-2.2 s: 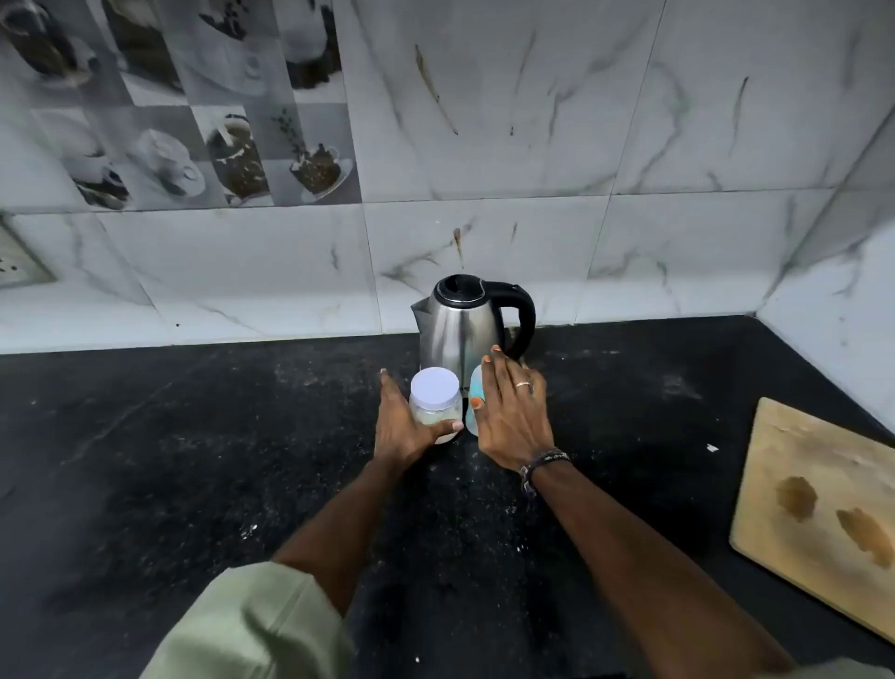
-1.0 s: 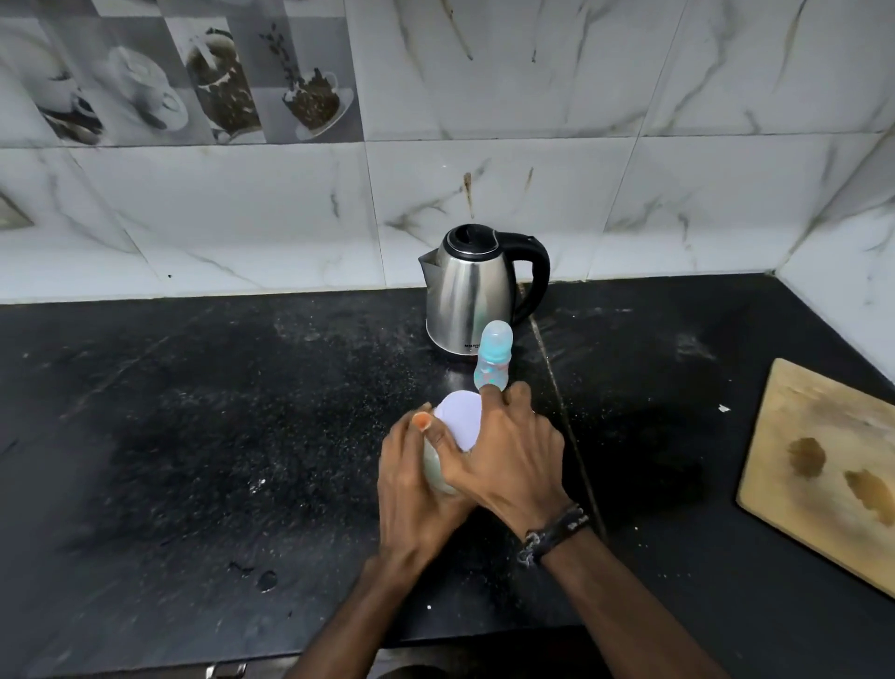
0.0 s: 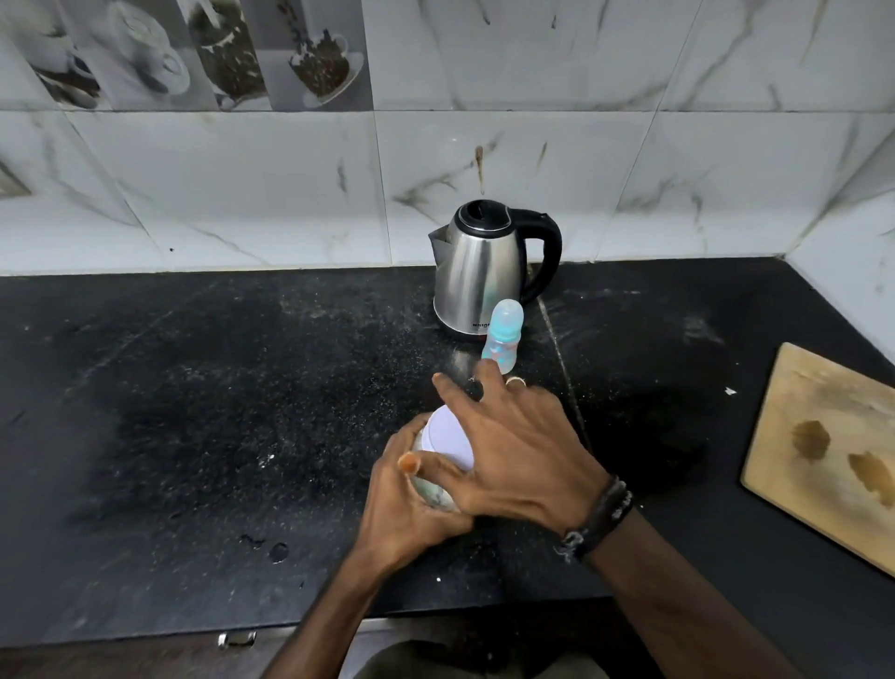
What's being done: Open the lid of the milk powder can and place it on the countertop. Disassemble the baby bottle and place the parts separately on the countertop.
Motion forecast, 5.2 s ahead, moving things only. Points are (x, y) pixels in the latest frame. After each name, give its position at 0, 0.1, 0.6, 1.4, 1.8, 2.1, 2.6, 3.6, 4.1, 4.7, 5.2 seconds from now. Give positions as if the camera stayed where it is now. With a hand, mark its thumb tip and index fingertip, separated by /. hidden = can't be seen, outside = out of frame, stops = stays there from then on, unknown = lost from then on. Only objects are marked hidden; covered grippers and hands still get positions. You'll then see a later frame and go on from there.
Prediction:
clear milk powder jar: (439, 480) (437, 479) (433, 487) (429, 494) (426, 494) (411, 483) (384, 464) (372, 466) stops
lavender jar lid: (453, 435) (454, 436) (443, 444) (439, 449) (437, 451) (429, 442) (464, 437) (446, 468) stops
clear bottle cap: (508, 315) (508, 315) (508, 315) (508, 315) (508, 315) (508, 315) (508, 315) (508, 315) (508, 315) (508, 313) (525, 318)
left hand: (466, 505)/(433, 415) (467, 506)/(435, 422) (468, 511)/(427, 423) (461, 525)/(424, 436) (457, 523)/(422, 436) (443, 515)/(408, 437) (426, 503)/(376, 428) (414, 500)/(355, 430) (444, 450)/(354, 370) (510, 386)/(481, 338) (529, 364)/(500, 336)
right hand: (413, 457)/(439, 376) (410, 448)/(453, 387) (396, 453)/(431, 375) (412, 458)/(427, 424) (387, 460)/(422, 394) (411, 477)/(386, 424) (465, 481)/(490, 456) (448, 507)/(456, 454) (488, 434)/(482, 423) (487, 326)/(521, 300) (499, 326)/(527, 312)

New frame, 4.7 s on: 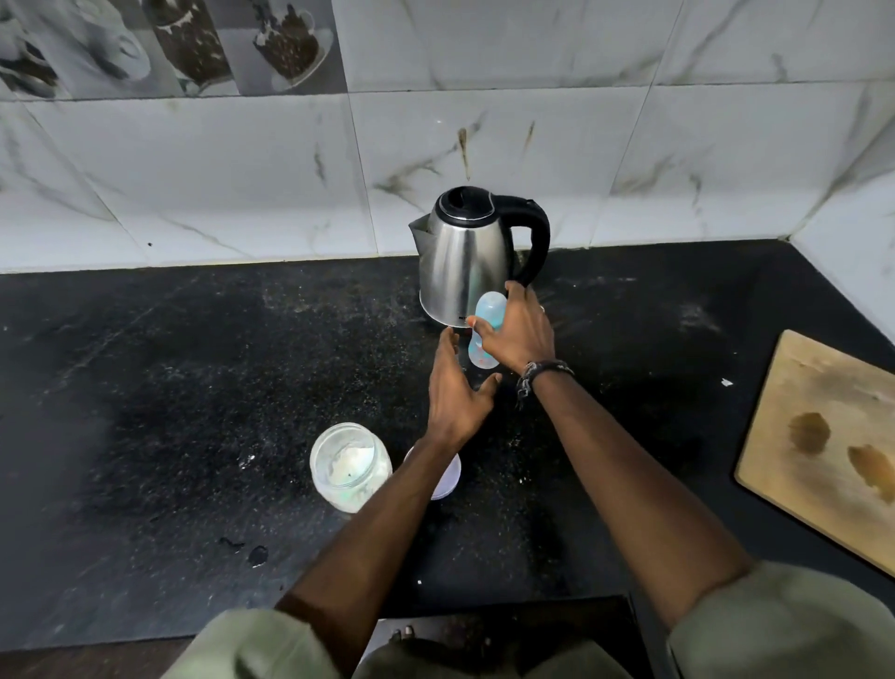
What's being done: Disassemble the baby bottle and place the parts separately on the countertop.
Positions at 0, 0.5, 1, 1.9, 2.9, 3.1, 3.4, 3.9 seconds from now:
baby bottle body: (484, 350) (491, 359) (500, 472) (446, 512) (453, 495) (455, 493) (457, 486) (450, 481)
clear bottle cap: (491, 307) (507, 312) (524, 418) (541, 441) (543, 422) stops
turquoise bottle ring with nipple: (488, 321) (500, 330) (511, 437) (458, 470) (461, 454) (462, 452) (462, 444) (463, 438)
left hand: (494, 383)/(464, 333) (512, 360)/(484, 330) (536, 461)/(508, 420) (486, 494)/(462, 459) (488, 482)/(456, 438) (488, 479)/(458, 438) (489, 476)/(460, 437) (470, 476)/(453, 433)
right hand: (470, 320)/(507, 292) (479, 322)/(510, 305) (507, 404)/(529, 416) (526, 439)/(537, 377) (542, 439)/(546, 396) (541, 441)/(547, 395) (529, 412)/(561, 373) (432, 439)/(483, 416)

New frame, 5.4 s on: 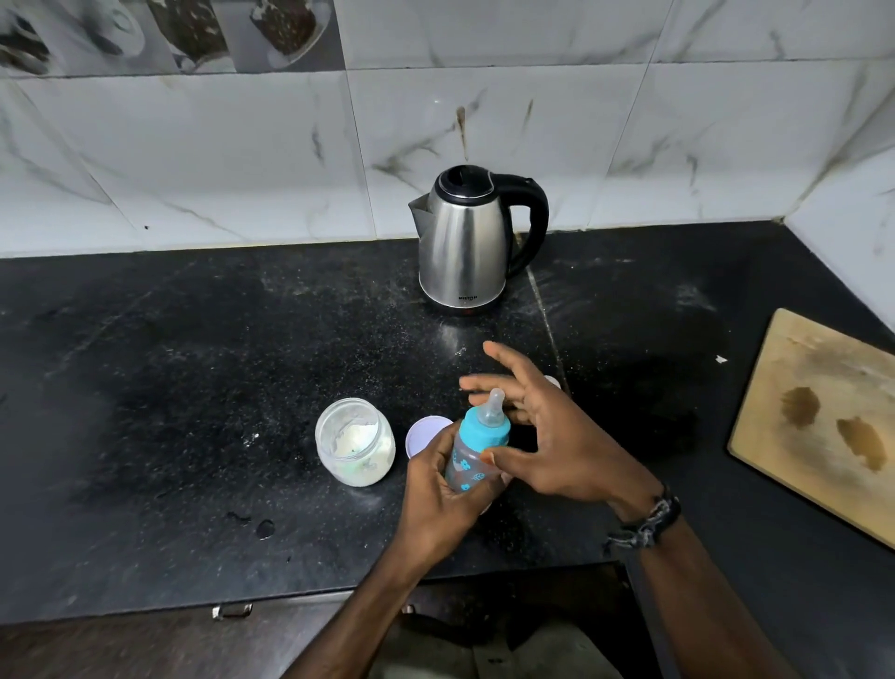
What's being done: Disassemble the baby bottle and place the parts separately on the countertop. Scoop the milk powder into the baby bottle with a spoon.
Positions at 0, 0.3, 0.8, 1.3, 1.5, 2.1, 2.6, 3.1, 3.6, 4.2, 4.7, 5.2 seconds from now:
baby bottle body: (470, 463) (466, 466) (463, 467) (474, 449) (482, 437) (505, 425) stops
turquoise bottle ring with nipple: (485, 424) (485, 424) (485, 427) (542, 403) (560, 406) (559, 425) (556, 432) stops
small mint green scoop: (366, 447) (366, 447) (366, 447) (366, 447) (366, 447) (366, 447) (366, 447) (366, 447) (366, 447) (366, 447) (366, 447) (359, 425)
left hand: (501, 470)/(485, 428) (493, 471)/(486, 430) (493, 468)/(481, 429) (507, 460)/(478, 416) (516, 449)/(484, 403) (526, 444)/(502, 399) (527, 448)/(500, 400) (543, 451)/(481, 381) (521, 425)/(460, 356) (373, 432)/(288, 372) (399, 477)/(339, 412) (377, 456)/(332, 389)
right hand: (479, 460)/(482, 348) (455, 442)/(491, 344) (448, 440)/(494, 350) (523, 429)/(569, 344) (541, 433)/(586, 350) (547, 447)/(576, 380) (542, 452)/(572, 386) (545, 449)/(579, 389) (578, 393)/(574, 373) (417, 381)/(417, 383) (361, 410)/(352, 404) (373, 419)/(368, 410)

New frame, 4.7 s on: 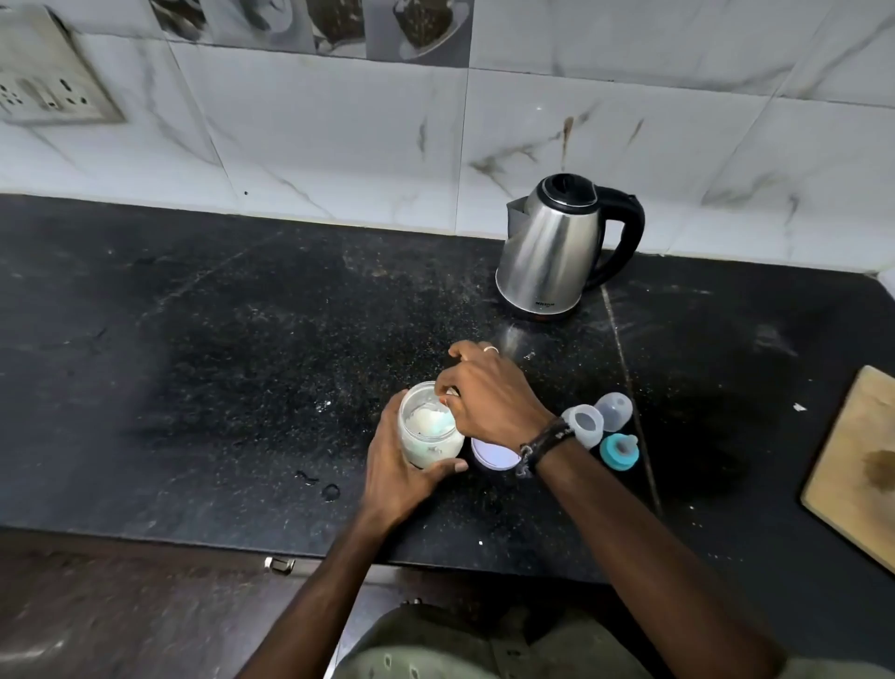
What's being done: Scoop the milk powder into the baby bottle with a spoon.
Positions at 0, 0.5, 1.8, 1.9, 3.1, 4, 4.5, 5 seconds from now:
clear milk powder jar: (431, 427) (432, 415) (446, 408) (447, 408) (446, 418) (434, 419) stops
small mint green scoop: (441, 423) (438, 409) (446, 420) (446, 420) (447, 422) (455, 404) (456, 412) (457, 403)
left hand: (470, 466)/(416, 394) (458, 441)/(421, 370) (482, 434)/(437, 360) (484, 434)/(438, 362) (476, 448)/(432, 377) (469, 450)/(420, 387) (469, 454)/(425, 394) (473, 459)/(400, 381)
right hand: (445, 395)/(435, 388) (453, 406)/(449, 396) (452, 417)/(467, 416) (452, 418)/(467, 419) (453, 413)/(474, 421) (482, 395)/(497, 410) (477, 402)/(493, 410) (480, 395)/(494, 405)

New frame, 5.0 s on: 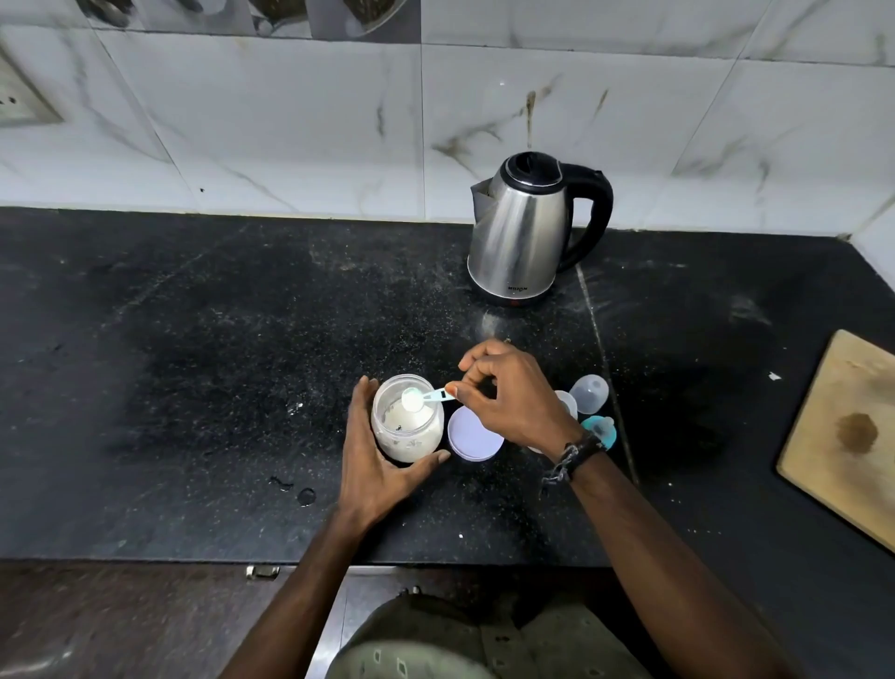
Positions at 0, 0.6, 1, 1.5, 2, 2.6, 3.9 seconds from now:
small mint green scoop: (427, 398) (517, 358) (604, 377) (600, 399) (602, 407) (582, 409) (603, 387)
left hand: (446, 453)/(369, 378) (521, 417)/(434, 323) (582, 447)/(502, 355) (577, 446)/(530, 381) (579, 437)/(544, 385) (575, 436)/(553, 393) (573, 432)/(550, 389)
right hand: (450, 388)/(465, 398) (551, 355)/(556, 373) (634, 378)/(644, 399) (620, 396)/(634, 412) (601, 398)/(621, 411) (570, 411)/(583, 421) (629, 363)/(636, 383)

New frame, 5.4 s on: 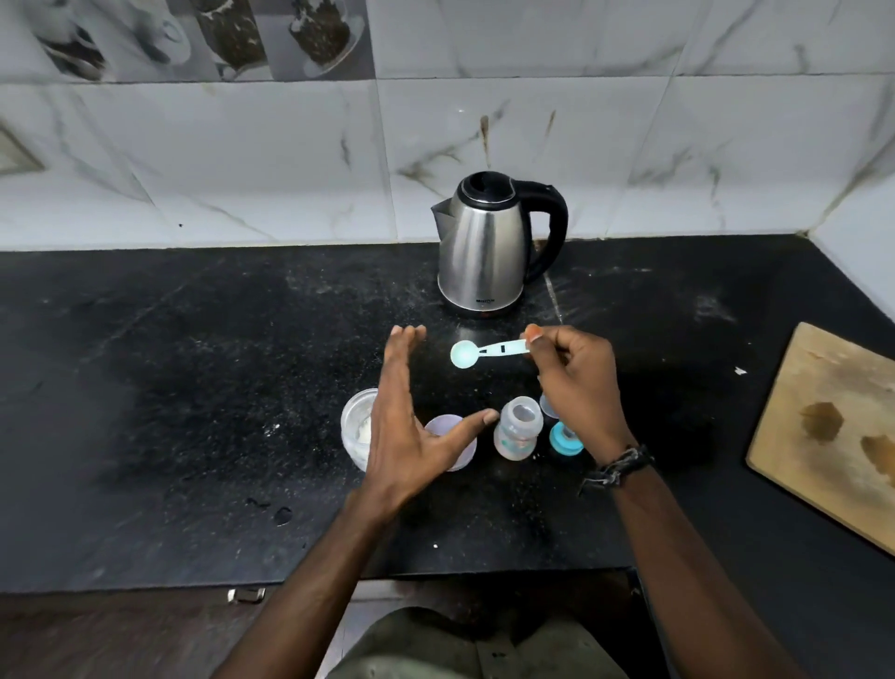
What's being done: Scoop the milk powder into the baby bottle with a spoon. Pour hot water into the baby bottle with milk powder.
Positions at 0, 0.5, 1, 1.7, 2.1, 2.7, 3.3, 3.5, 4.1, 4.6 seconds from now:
baby bottle body: (517, 428) (517, 428) (517, 428) (517, 428) (517, 428) (518, 427) (494, 355) (487, 342) (481, 343) (477, 341)
small mint green scoop: (485, 351) (372, 414) (377, 429) (370, 445) stops
left hand: (489, 409)/(410, 326) (396, 465)/(323, 376) (390, 460)/(353, 401) (380, 448)/(331, 385) (471, 428)/(411, 359) (542, 442)/(502, 399) (517, 360)/(490, 336) (508, 348)/(480, 324) (500, 346)/(474, 326) (496, 345)/(467, 324)
right hand: (533, 329)/(524, 349) (375, 385)/(390, 396) (372, 410)/(389, 412) (392, 375)/(385, 379) (513, 330)/(485, 355) (606, 340)/(582, 368) (576, 240)/(551, 264) (570, 183)/(547, 209) (573, 172)/(558, 215) (568, 199)/(545, 226)

